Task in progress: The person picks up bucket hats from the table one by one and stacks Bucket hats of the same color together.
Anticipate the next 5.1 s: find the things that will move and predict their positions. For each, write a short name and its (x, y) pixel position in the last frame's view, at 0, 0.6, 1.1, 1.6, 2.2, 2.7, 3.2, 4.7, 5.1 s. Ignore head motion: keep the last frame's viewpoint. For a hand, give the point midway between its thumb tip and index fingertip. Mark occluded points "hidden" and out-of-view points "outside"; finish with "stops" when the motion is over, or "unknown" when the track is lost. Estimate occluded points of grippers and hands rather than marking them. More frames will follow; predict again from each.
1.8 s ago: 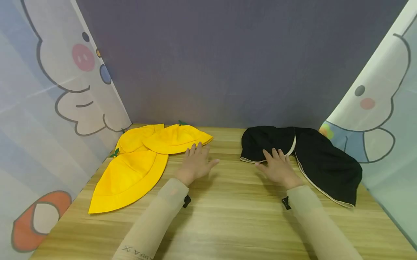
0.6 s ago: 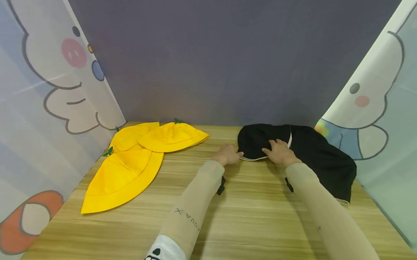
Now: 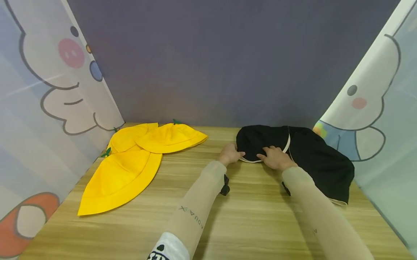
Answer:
black bucket hat with cream trim: (262, 142) (255, 144) (244, 149) (237, 152) (230, 158) (225, 161) (224, 165) (222, 177) (223, 178)
left hand: (242, 154) (229, 151) (218, 150) (209, 152) (198, 157) (200, 161) (198, 164) (195, 178) (195, 178)
right hand: (263, 153) (253, 157) (261, 154) (266, 153) (259, 158) (252, 161) (251, 166) (251, 179) (252, 182)

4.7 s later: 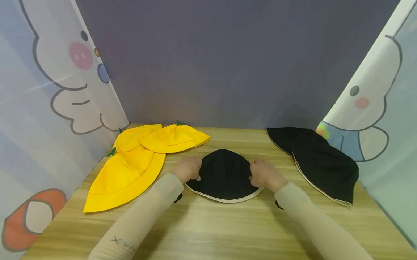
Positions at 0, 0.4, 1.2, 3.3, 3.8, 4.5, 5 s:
black bucket hat with cream trim: (326, 167) (326, 167) (326, 167) hidden (314, 159) (306, 157) (300, 157)
right hand: (253, 179) (254, 181) (269, 178) unknown

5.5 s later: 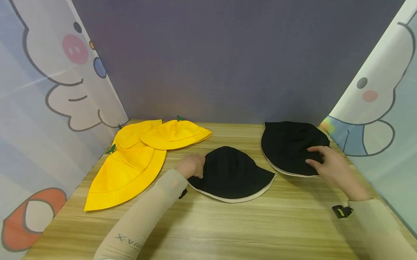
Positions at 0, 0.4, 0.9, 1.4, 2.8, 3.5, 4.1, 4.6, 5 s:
black bucket hat with cream trim: (295, 150) (293, 149) (292, 149) (291, 149) (264, 134) (261, 128) (254, 133) (242, 143) (236, 153)
left hand: (200, 174) (201, 170) (211, 166) (224, 153) (232, 136) (230, 130) (222, 131) (212, 139) (206, 149)
right hand: (311, 156) (323, 149) unknown

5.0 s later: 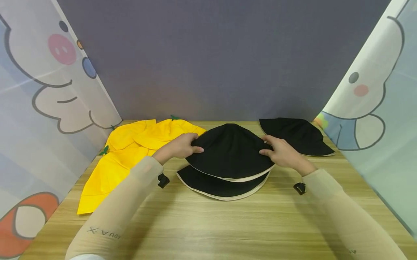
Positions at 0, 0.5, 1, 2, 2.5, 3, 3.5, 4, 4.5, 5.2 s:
black bucket hat with cream trim: (230, 152) (227, 162) (225, 167) stops
left hand: (200, 148) (197, 162) (196, 170) (195, 165) (208, 168) (218, 176) stops
right hand: (262, 147) (258, 157) (254, 164) (252, 168) (253, 170) (253, 170) (255, 170) (263, 160) (277, 145) (307, 142)

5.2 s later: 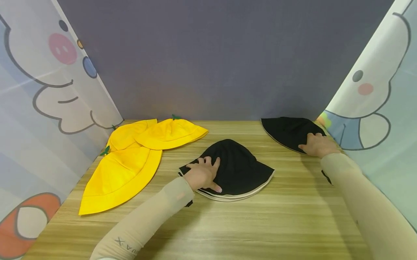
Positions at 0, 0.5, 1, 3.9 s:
black bucket hat with cream trim: (296, 134) (295, 134) (293, 137) (288, 152)
right hand: (310, 142) (308, 145) (305, 148) (324, 158)

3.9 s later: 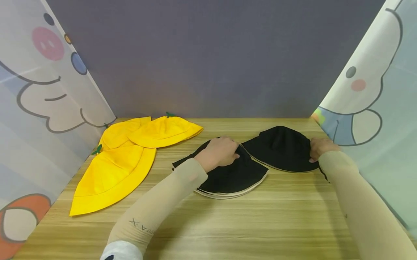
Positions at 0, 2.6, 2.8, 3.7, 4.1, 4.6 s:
black bucket hat with cream trim: (282, 149) (284, 145) (281, 143) (264, 144) (251, 146) (237, 149)
left hand: (238, 156) (257, 132) (252, 131) (231, 134) (217, 138) (200, 142)

